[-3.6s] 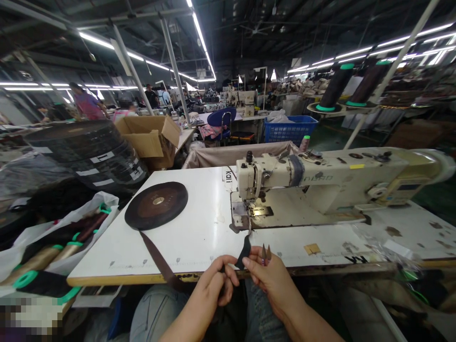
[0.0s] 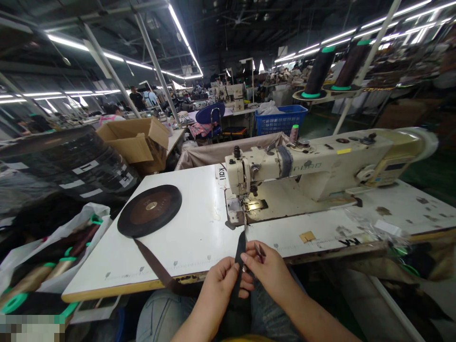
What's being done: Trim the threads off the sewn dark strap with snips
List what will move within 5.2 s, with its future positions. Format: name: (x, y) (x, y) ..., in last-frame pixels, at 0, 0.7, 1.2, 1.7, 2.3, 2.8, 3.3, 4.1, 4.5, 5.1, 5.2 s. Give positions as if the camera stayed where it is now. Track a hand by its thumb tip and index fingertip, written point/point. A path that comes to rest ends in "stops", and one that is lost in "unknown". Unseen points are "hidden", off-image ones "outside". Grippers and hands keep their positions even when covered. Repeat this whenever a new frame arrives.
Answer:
small metal thread snips: (259, 253) (259, 257) (263, 257) (263, 256) (262, 256) (261, 256) (261, 256) (268, 266) stops
left hand: (244, 260)/(245, 269) (243, 259)/(239, 268) (236, 263)/(239, 266) (236, 261)/(242, 267) (238, 263)/(242, 268) (239, 262)/(240, 271) (242, 261)/(240, 269) (245, 268)/(243, 271) stops
right hand: (244, 254)/(243, 251) (246, 264)/(244, 257) (246, 263)/(244, 251) (244, 265)/(243, 254) (244, 267)/(243, 255) (245, 267)/(243, 256) (245, 266)/(243, 256) (251, 271)/(248, 273) (249, 270)/(249, 275) stops

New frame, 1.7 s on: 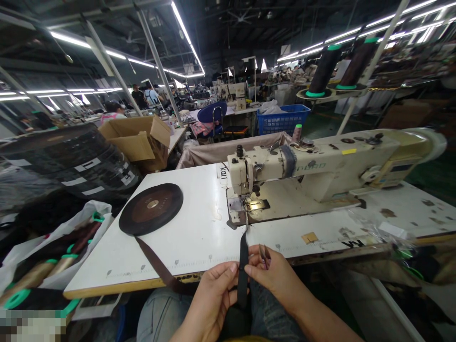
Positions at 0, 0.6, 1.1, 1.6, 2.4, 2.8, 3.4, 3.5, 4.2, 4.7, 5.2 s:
small metal thread snips: (265, 256) (264, 257) (263, 257) (263, 257) (270, 267) (270, 267) (270, 267) (270, 267) (270, 272) (272, 280) (288, 262)
left hand: (238, 261)/(243, 268) (240, 264)/(244, 268) (241, 263)/(242, 271) (244, 261)/(242, 270) (247, 269)/(244, 271) (246, 268)/(244, 270) (248, 270)/(244, 271) (248, 270)/(245, 270) (251, 266)/(247, 276) (252, 266)/(253, 279) (252, 269)/(252, 279)
right hand: (246, 265)/(244, 255) (246, 267)/(245, 256) (247, 267)/(245, 256) (247, 267)/(245, 256) (253, 272)/(250, 274) (251, 271)/(251, 276) (253, 272)/(252, 275) (254, 273)/(253, 276) (257, 275)/(256, 278) (264, 276)/(257, 282) (339, 264)/(309, 235)

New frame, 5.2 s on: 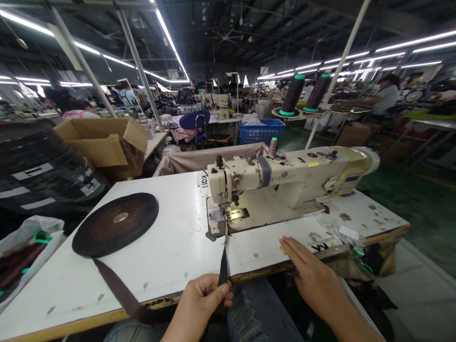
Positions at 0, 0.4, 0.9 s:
small metal thread snips: (264, 271) (274, 257) (285, 242)
left hand: (230, 283)/(230, 293) (225, 280)/(223, 300) (221, 276)/(222, 292)
right hand: (308, 268)/(283, 242) (313, 269)/(297, 258) (284, 238)/(275, 234)

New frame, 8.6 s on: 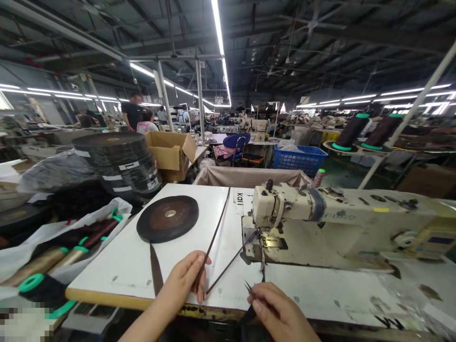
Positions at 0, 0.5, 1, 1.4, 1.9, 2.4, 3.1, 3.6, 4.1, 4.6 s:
long dark fabric strap: (204, 266) (227, 302) (214, 285) (216, 286) (225, 297) (229, 299) (232, 304) (195, 251) (235, 217) (257, 291)
small metal thread snips: (253, 293) (236, 311) (232, 305) (228, 299) (228, 304) (230, 308) (238, 314) (301, 265) (315, 254) (310, 253)
right hand: (255, 298)/(250, 302) (224, 319)/(223, 330) unknown

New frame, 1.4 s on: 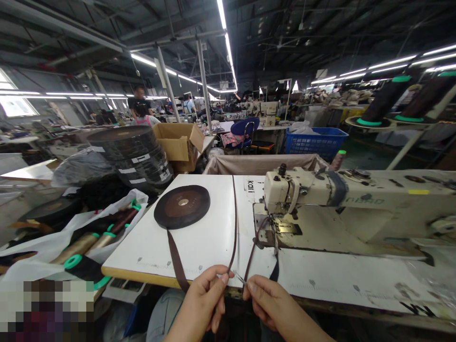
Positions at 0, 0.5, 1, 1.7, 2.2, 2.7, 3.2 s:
long dark fabric strap: (230, 269) (240, 279) (243, 281) (247, 285) (208, 237) (246, 205) (271, 274)
small metal thread snips: (243, 281) (243, 286) (245, 288) (253, 294) (318, 251) (334, 239) (328, 238)
left hand: (229, 270)/(231, 274) (238, 281)/(239, 295) (242, 284)/(241, 299) (248, 289)/(244, 306) (225, 219)/(221, 220) (240, 213)/(241, 211) (271, 297)/(268, 273)
right hand: (249, 278)/(245, 297) (247, 277)/(245, 297) (250, 282)/(253, 301) (261, 291)/(259, 311) (327, 255)/(324, 259) (341, 258)/(337, 247) (338, 257)/(333, 250)

